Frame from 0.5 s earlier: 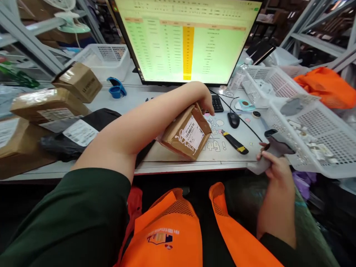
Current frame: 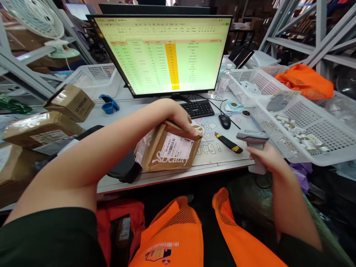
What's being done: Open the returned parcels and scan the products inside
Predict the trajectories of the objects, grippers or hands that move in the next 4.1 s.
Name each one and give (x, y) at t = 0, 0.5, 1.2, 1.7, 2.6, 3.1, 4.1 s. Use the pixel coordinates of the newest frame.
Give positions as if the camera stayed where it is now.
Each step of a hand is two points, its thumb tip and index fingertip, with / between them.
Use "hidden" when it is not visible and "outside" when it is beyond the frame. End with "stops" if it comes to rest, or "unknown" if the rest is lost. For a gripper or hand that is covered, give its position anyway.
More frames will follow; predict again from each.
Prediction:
small brown cardboard box with white lettering: (170, 148) (167, 151) (165, 151) (165, 149) (167, 148) (162, 146) (168, 149)
black and yellow utility knife: (229, 143) (229, 143) (227, 143) (226, 143) (202, 166) (227, 145) (203, 172)
left hand: (190, 138)/(191, 125) (168, 162)/(178, 140) (189, 171)/(179, 153) (187, 170)/(178, 144) (185, 170)/(177, 142) (152, 163)/(148, 154) (186, 171)/(178, 151)
right hand: (242, 147)/(245, 142) (236, 128)/(236, 127) (199, 118)/(203, 113) (226, 150)/(226, 142) (209, 172)/(202, 160) (226, 147)/(225, 138) (208, 177)/(203, 165)

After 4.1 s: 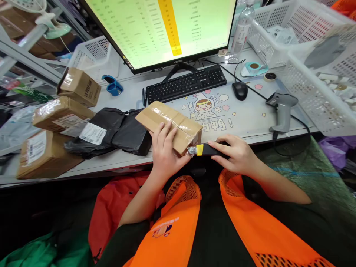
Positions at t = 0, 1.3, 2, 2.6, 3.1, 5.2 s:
small brown cardboard box with white lettering: (169, 126) (173, 127) (169, 122) (170, 118) (172, 120) (210, 121)
black and yellow utility knife: (209, 150) (196, 127) (221, 122) (235, 119) stops
left hand: (190, 149)/(179, 128) (200, 141)/(192, 133) (179, 147)/(177, 138) (174, 139)/(181, 132) (155, 147)/(158, 139) unknown
right hand: (214, 155)/(209, 143) (197, 132)/(200, 127) (207, 127)/(207, 113) (189, 121)/(186, 121) (211, 106)/(201, 110) (235, 154)/(266, 115)

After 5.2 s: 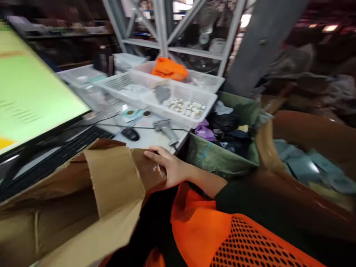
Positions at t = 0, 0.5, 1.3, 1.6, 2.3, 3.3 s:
grey barcode scanner: (166, 130) (166, 130) (163, 133) (143, 191) (158, 132) hidden
white and pale blue beauty product box: hidden hidden outside (5, 265) (123, 189) hidden

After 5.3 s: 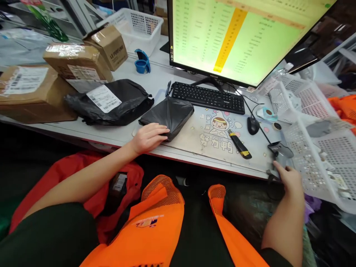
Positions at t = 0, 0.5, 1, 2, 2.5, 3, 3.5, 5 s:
grey barcode scanner: (281, 157) (244, 156) (257, 156) (278, 156) stops
black and yellow utility knife: (240, 145) (240, 145) (240, 145) (240, 145) (237, 144) (232, 154) (211, 150) (249, 145)
small flat black plastic parcel: (168, 117) (173, 118) (181, 122) (184, 143) (196, 141) (203, 144) (201, 145) (202, 141)
left hand: (165, 139)/(162, 139) (148, 88)/(144, 92) (161, 89)/(164, 90) (164, 157)/(166, 148) (180, 158)/(181, 151) (193, 141)/(191, 143) (190, 149)/(180, 127) (196, 131)/(194, 131)
right hand: (274, 162)/(279, 167) (236, 164)/(234, 154) unknown

